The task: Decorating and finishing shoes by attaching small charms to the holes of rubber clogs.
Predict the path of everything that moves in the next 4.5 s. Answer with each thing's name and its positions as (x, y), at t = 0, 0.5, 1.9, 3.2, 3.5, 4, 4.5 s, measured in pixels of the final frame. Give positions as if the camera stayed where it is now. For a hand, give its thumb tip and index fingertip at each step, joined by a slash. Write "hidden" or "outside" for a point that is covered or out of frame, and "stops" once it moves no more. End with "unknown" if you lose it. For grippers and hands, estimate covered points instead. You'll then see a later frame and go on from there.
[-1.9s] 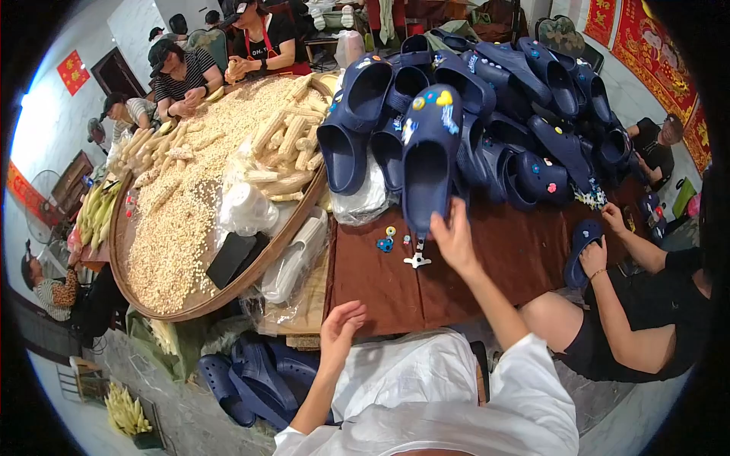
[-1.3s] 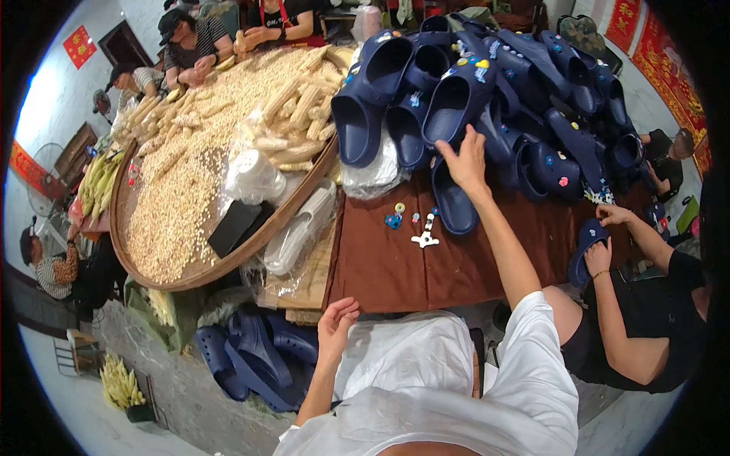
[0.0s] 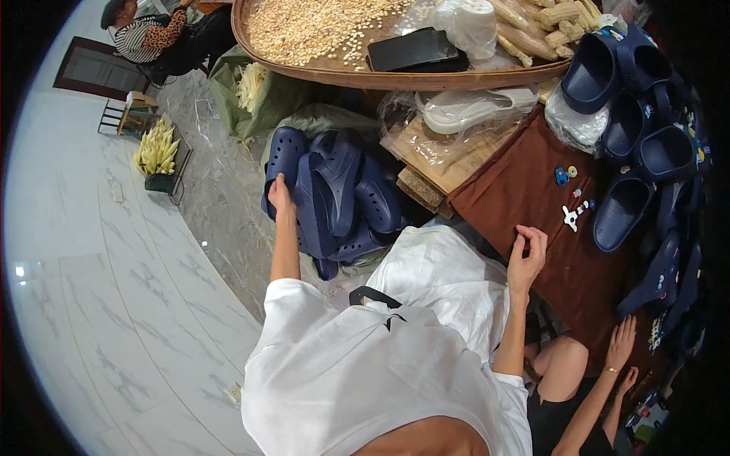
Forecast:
navy rubber clog: (282, 169) (251, 173) (523, 230) (518, 224) (531, 229) stops
white bunny charm: (570, 217) (570, 217) hidden (557, 226) (562, 225) (523, 215) (511, 216)
left hand: (279, 172)/(285, 177) (238, 185)/(242, 186) (478, 226)/(481, 208) (489, 220)/(502, 209) (489, 236)/(507, 210) (496, 211)/(506, 206) (507, 222)/(508, 214)
right hand: (523, 235)/(521, 228) (514, 235)/(511, 228) (555, 205)/(561, 193) (552, 233)/(566, 227) (565, 232)/(570, 229) (537, 217)/(531, 213) (522, 221)/(526, 226)

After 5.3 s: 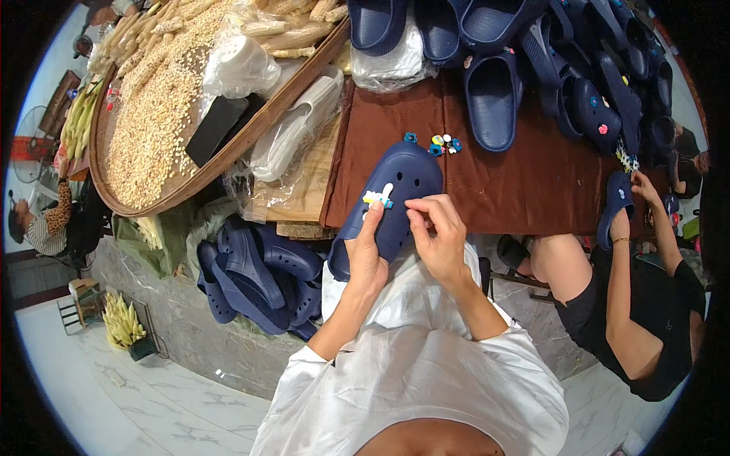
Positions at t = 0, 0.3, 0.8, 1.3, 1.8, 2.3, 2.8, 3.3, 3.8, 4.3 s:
navy rubber clog: (386, 209) (386, 211) (388, 214) (386, 215) (385, 215) (371, 230) (368, 239) (359, 248) (380, 242) (381, 228)
white bunny charm: (379, 198) (378, 203) (379, 202) (380, 199) (383, 197) (388, 206) (390, 214) (395, 226) (383, 224) (368, 212)
blue flower charm: (436, 149) (436, 149) (436, 149) (436, 150) (408, 171) (408, 184) (412, 193) (415, 201) (408, 205) (388, 185)
left hand: (378, 204)/(376, 198) (377, 208)/(375, 200) (377, 220)/(381, 205) (363, 217)/(380, 198) (365, 217)/(388, 193) (381, 236)/(390, 207) (390, 239)/(397, 219) (399, 258)/(398, 248) (372, 242)/(385, 225) (370, 241)/(375, 213)
right hand: (412, 213)/(410, 204) (428, 211)/(437, 197) (447, 178)/(446, 169) (435, 153)/(438, 146) (412, 182)/(414, 176) (415, 188)/(416, 180) (417, 197)/(416, 184) (416, 202)/(415, 170) (409, 206)/(416, 179) (441, 166)/(437, 154)

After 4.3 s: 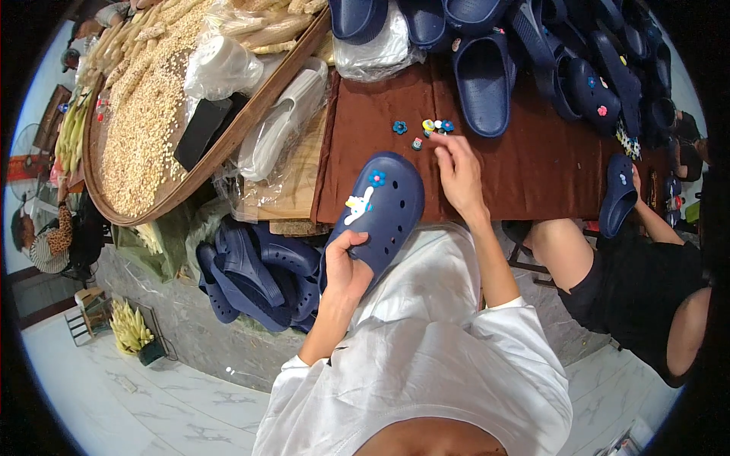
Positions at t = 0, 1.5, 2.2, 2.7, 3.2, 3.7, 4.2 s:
blue flower charm: (447, 125) (402, 182) (401, 192) (390, 190) (390, 184) stops
round yellow and white charm: (428, 125) (428, 125) (428, 125) (428, 125) (428, 125) (427, 136) (405, 206)
left hand: (362, 236)/(367, 206) (384, 240)/(379, 213) (376, 256)/(368, 222) (363, 250)/(370, 212) (368, 239)/(375, 208) (365, 234)/(372, 203) (367, 236)/(375, 201)
right hand: (434, 155)/(429, 142) (405, 184)/(411, 163) (402, 199)/(401, 164) (417, 177)/(411, 166) (431, 128)/(425, 112) (431, 141)/(434, 129) (411, 206)/(409, 198)

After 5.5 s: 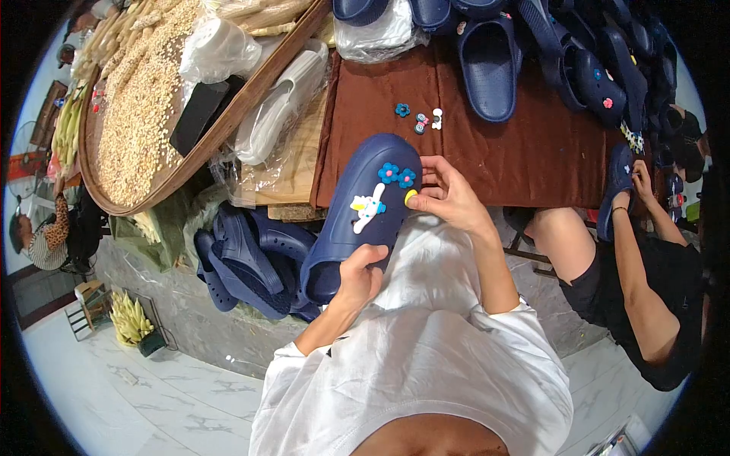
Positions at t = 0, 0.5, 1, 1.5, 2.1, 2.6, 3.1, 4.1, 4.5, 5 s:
navy rubber clog: (362, 213) (374, 197) (370, 195) (369, 195) (374, 195) (370, 199) (369, 198) (369, 197) (368, 196) (373, 192)
white bunny charm: (368, 207) (354, 185) (344, 179) (344, 177) (353, 179) (349, 185) (350, 190) (345, 185) (344, 182) (348, 187)
blue flower charm: (389, 172) (368, 155) (353, 147) (350, 145) (361, 145) (357, 152) (355, 156) (350, 151) (347, 148) (351, 153)
blue flower charm: (406, 178) (388, 158) (373, 146) (370, 143) (381, 146) (376, 151) (376, 153) (370, 148) (366, 146) (372, 150)
round yellow and white charm: (411, 198) (402, 176) (392, 163) (390, 158) (398, 163) (394, 166) (395, 167) (389, 163) (387, 159) (393, 164)
white lettering charm with red heart: (437, 119) (437, 119) (439, 118) (424, 160) (399, 186) (396, 190) (395, 189) (395, 187) (394, 182) (398, 188)
small pink and blue charm: (421, 119) (421, 119) (421, 119) (421, 119) (421, 119) (421, 119) (421, 119) (423, 119) (420, 162) (398, 203)
left hand: (376, 250)/(379, 253) (369, 220)/(374, 191) (371, 214)/(371, 184) (377, 210)/(375, 179) (382, 213)/(383, 187) (386, 222)/(378, 196) (389, 230)/(383, 209) (385, 222)/(372, 200) (387, 215)/(368, 192) (399, 213)/(376, 191)
right hand: (407, 200)/(415, 163) (401, 175)/(411, 151) (443, 121)/(446, 106) (425, 165)/(430, 158) (406, 190)/(405, 182) (398, 194)/(408, 180) (397, 191)/(407, 162) (423, 120)/(426, 113) (426, 159)/(428, 154) (405, 203)/(403, 196)

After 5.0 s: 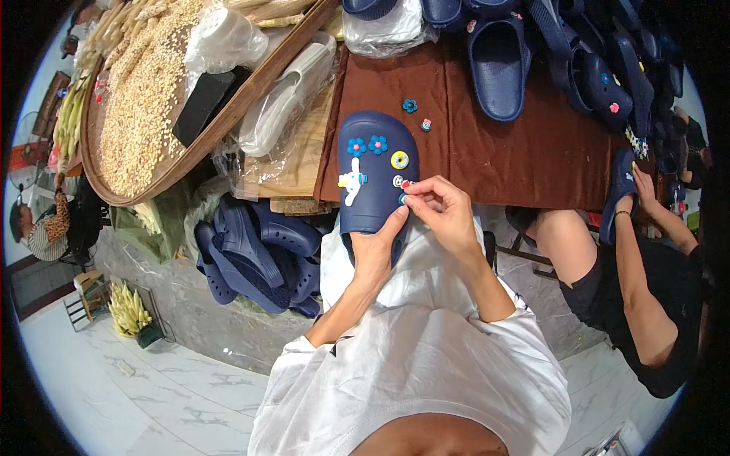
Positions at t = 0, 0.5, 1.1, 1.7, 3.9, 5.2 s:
white bunny charm: (352, 181) (349, 179) (342, 173) (343, 162) (347, 167) hidden
blue flower charm: (357, 147) (356, 145) (347, 139) (350, 129) (351, 133) hidden
blue flower charm: (378, 145) (377, 144) (368, 137) (369, 127) (371, 131) hidden
round yellow and white charm: (399, 160) (399, 161) (390, 152) (389, 143) (391, 145) hidden
white lettering charm with red heart: (404, 184) (403, 184) (395, 176) (395, 165) (396, 168) hidden
small pink and blue charm: (404, 198) (401, 198) (395, 192) (394, 183) (398, 183) hidden
small pink and teal charm: (425, 124) (425, 124) (426, 126) (427, 157) (396, 196) hidden
left hand: (403, 209)/(381, 186) (399, 202)/(380, 183) (389, 191)/(362, 175) (383, 201)/(374, 183) (381, 194)/(371, 181) (342, 187)/(347, 173)
right hand: (410, 199)/(408, 192) (412, 202)/(407, 195) (439, 137)/(435, 124) (432, 158)/(430, 150) (398, 204)/(401, 192) outside

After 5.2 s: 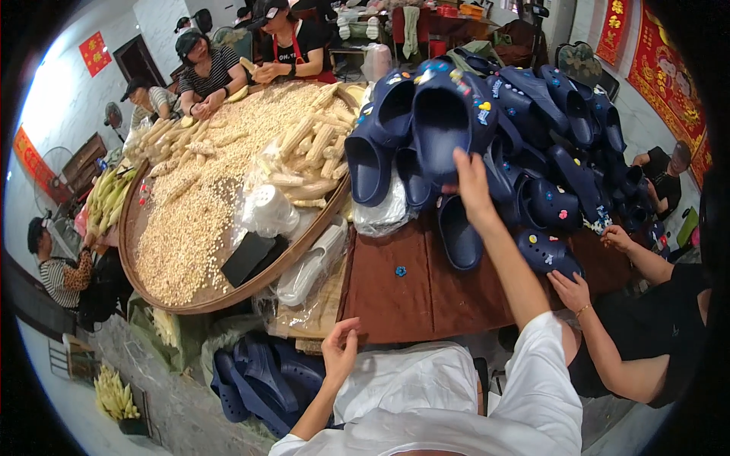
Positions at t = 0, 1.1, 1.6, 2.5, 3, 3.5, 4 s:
navy rubber clog: (444, 120) (418, 137) stops
navy rubber clog: (267, 373) (267, 373) (265, 364) (369, 340) stops
blue flower charm: (400, 271) (400, 271) (400, 271) (400, 268) (414, 274) (402, 306) (406, 311)
left hand: (352, 330)/(356, 320) (267, 374)/(254, 376) (250, 364)/(250, 363) (375, 346)/(377, 340) (372, 339)/(380, 326) (380, 348)/(387, 343) (384, 358)/(386, 352)
right hand: (457, 149)/(452, 152) (412, 289)/(409, 288) (412, 314)/(407, 312) (396, 272)/(401, 260) (419, 271)/(416, 269) (407, 303)/(406, 298) (410, 310)/(409, 304)

